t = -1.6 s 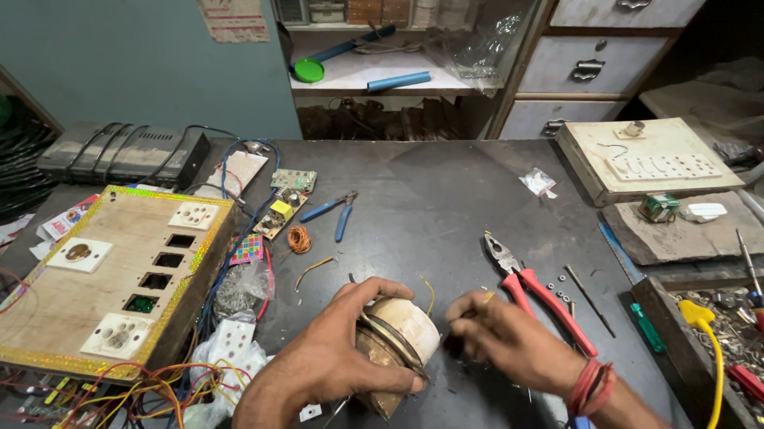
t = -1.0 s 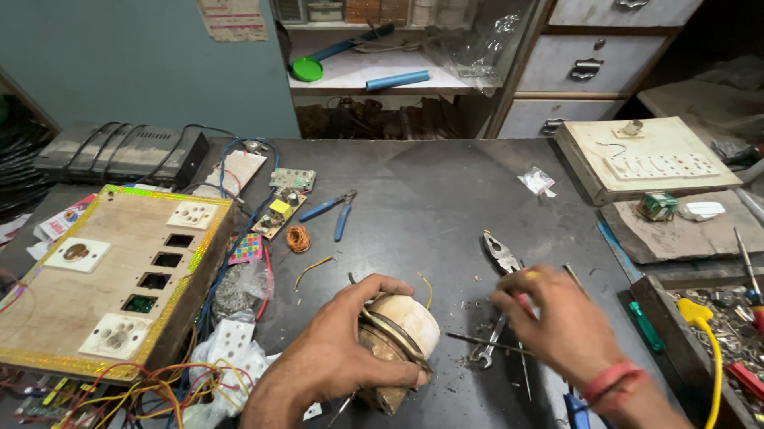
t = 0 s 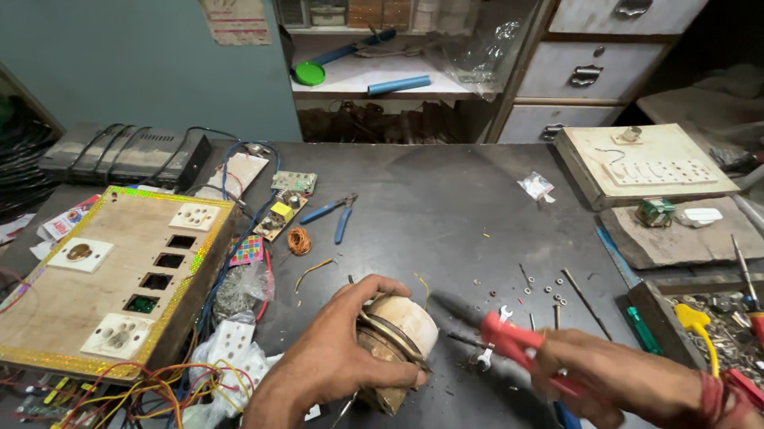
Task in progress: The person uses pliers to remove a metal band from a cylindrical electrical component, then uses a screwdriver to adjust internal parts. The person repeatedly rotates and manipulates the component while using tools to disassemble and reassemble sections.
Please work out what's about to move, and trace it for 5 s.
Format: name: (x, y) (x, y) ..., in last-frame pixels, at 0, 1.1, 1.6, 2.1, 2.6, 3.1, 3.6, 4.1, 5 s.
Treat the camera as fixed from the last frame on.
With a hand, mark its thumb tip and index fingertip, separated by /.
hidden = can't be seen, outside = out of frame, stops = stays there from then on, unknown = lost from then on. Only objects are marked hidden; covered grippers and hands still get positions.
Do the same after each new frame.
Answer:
cylindrical electric motor with beige casing: (392, 349) (384, 313) (390, 315) (402, 323) (403, 322) (404, 323) (401, 310) stops
red-handled combination pliers: (501, 334) (521, 284) (521, 279) (521, 279) (521, 279) (521, 279) (521, 279) (521, 279) (527, 283)
left hand: (416, 384)/(403, 297) (423, 290)/(352, 262) (419, 286)/(356, 279) (429, 294)/(367, 282) (434, 291)/(372, 281) (442, 291)/(376, 256) (457, 323)/(407, 268) (455, 319)/(407, 266) (458, 325)/(412, 271)
right hand: (550, 339)/(550, 376) (504, 317)/(531, 297) (439, 335)/(436, 336) (449, 353)/(462, 356) (470, 363)/(473, 385) (459, 344)/(468, 379) (469, 345)/(465, 356) (480, 341)/(484, 372) (528, 319)/(559, 296)

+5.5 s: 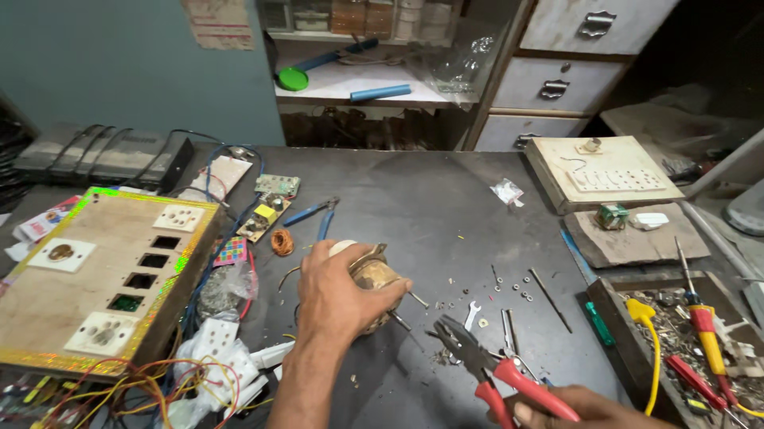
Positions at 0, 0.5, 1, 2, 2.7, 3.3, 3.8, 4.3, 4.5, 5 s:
cylindrical electric motor with beige casing: (362, 281) (361, 281) (364, 287) (365, 289) (369, 296) (368, 290) (366, 289) (369, 288) (370, 289) (363, 287)
red-handled combination pliers: (494, 375) (468, 348) (474, 357) (465, 383) (470, 400) (462, 400) (457, 399) (469, 403) (461, 400) (461, 388)
long thin silver bolt: (418, 299) (413, 297) (414, 300) (412, 310) (416, 321) (417, 324) (411, 317) (418, 325) (417, 322) (411, 312)
left hand: (405, 287)/(370, 245) (404, 285)/(369, 250) (413, 254)/(370, 248) (397, 262)/(380, 256) (402, 266)/(386, 257) (403, 266)/(387, 258) (399, 265)/(384, 257) (405, 265)/(387, 258) (407, 264)/(389, 253) (402, 248)/(373, 249)
right hand: (512, 393)/(502, 411) (484, 370)/(491, 402) (484, 377)/(481, 407) outside outside outside outside/(453, 413) outside outside outside/(471, 389)

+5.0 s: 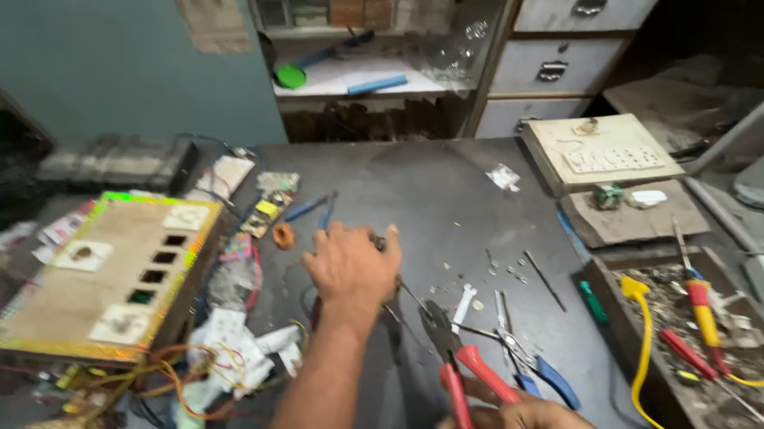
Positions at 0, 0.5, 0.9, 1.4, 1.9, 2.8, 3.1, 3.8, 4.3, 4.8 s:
cylindrical electric motor with beige casing: (359, 269) (366, 279) (371, 283) (375, 283) (377, 281) (382, 296) (387, 305) (391, 313) (388, 301) (383, 287)
red-handled combination pliers: (458, 362) (502, 371) (428, 358) (450, 306) (443, 314) (475, 281) (475, 284) (475, 284) (475, 284) (497, 290)
long thin silver bolt: (411, 294) (421, 244) (406, 236) (406, 235) (410, 234) (420, 254) (430, 263) (437, 273) (426, 258) (410, 243)
left hand: (394, 231)/(368, 234) (411, 328)/(346, 235) (387, 324)/(347, 250) (394, 318)/(349, 254) (397, 322)/(352, 265) (393, 340)/(356, 268) (394, 348)/(366, 275) (404, 353)/(389, 267) (410, 338)/(384, 261) (413, 326)/(365, 248)
right hand: (484, 409)/(471, 365) (493, 384)/(500, 365) (457, 365)/(438, 346) (464, 358)/(475, 296) (465, 359)/(470, 297) (452, 276)/(448, 294) (403, 279)/(397, 304) (406, 296)/(401, 297) (424, 286)/(436, 271) (489, 312)/(516, 284)

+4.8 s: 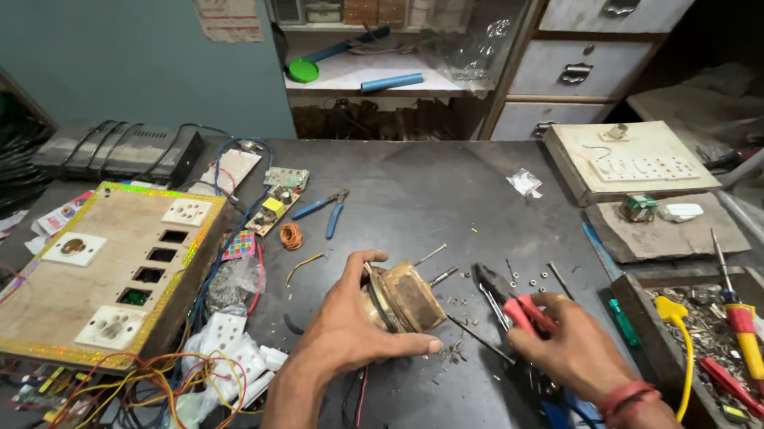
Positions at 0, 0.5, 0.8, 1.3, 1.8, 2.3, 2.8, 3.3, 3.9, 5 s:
cylindrical electric motor with beige casing: (398, 302) (397, 303) (401, 303) (404, 308) (411, 307) (417, 320) (434, 322) (436, 332) (427, 341) (423, 344)
red-handled combination pliers: (518, 309) (456, 399) (532, 327) (462, 347) (526, 297) (511, 290) stops
long thin silver bolt: (430, 255) (429, 255) (434, 256) (436, 257) (444, 259) (460, 271) (438, 285) (443, 293) (428, 304) (440, 305)
left hand: (431, 348)/(378, 257) (430, 355)/(378, 263) (433, 352)/(383, 268) (430, 355)/(385, 266) (432, 354)/(390, 269) (433, 367)/(403, 276) (431, 370)/(407, 273) (404, 367)/(396, 300) (390, 365)/(390, 296) (398, 366)/(390, 298)
right hand: (508, 332)/(537, 302) (463, 409)/(456, 366) (509, 369)/(511, 329) (479, 387)/(493, 339) (508, 319)/(550, 308) (433, 311)/(440, 285) (473, 293)/(475, 288) (480, 338)/(472, 284) (472, 364)/(465, 292) (459, 363)/(460, 297)

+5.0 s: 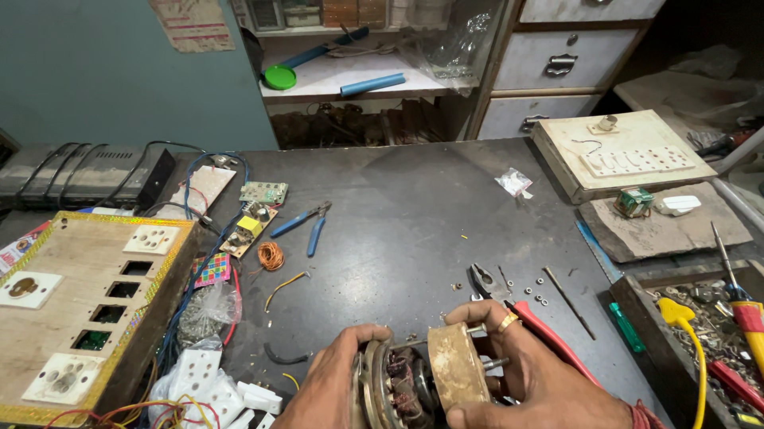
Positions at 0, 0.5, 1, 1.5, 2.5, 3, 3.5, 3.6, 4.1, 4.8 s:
cylindrical electric motor with beige casing: (414, 383) (417, 396) (416, 397) (416, 395) (412, 387) (409, 383) (401, 399) (402, 398) (398, 397) (387, 403)
long thin silver bolt: (430, 340) (432, 382) (433, 386) (431, 372) (495, 332) (469, 317) (496, 347) stops
left hand: (389, 406)/(378, 327) (394, 409)/(379, 329) (409, 413)/(399, 354) (405, 412)/(394, 348) (397, 423)/(388, 346) (402, 426)/(384, 343) outside/(384, 351) outside/(386, 349) outside/(384, 337) outside/(380, 333)
right hand: (454, 410)/(453, 325) (482, 346)/(455, 358) (491, 335)/(457, 369) (472, 375)/(467, 349) (532, 299)/(519, 328) (492, 329)/(501, 292) outside/(427, 339) outside/(426, 337) outside/(422, 338) outside/(412, 347)

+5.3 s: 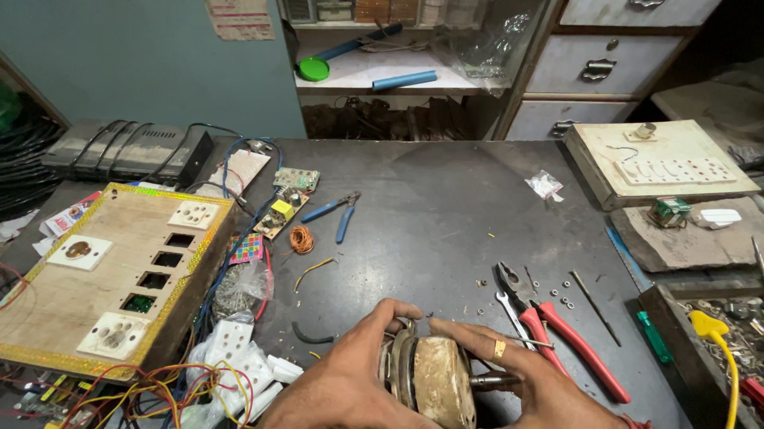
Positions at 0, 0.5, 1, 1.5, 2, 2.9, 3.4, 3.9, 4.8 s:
red-handled combination pliers: (537, 312) (537, 312) (537, 312) (541, 315) (543, 382) (534, 336) stops
long thin silver bolt: (525, 341) (525, 341) (525, 341) (525, 341) (525, 341) (525, 341) (525, 341) (525, 341) (535, 303)
left hand: outside/(415, 320) outside/(421, 321) outside/(441, 344) (432, 424)/(426, 346) (436, 420)/(423, 340) outside/(418, 336) outside/(406, 334) outside/(412, 328) outside/(415, 339)
right hand: outside/(442, 325) outside/(435, 325) (491, 390)/(482, 297) (548, 359)/(571, 319) (552, 402)/(531, 372) (511, 372)/(535, 324) (439, 411)/(438, 329) (444, 423)/(435, 327) (541, 309)/(534, 294)

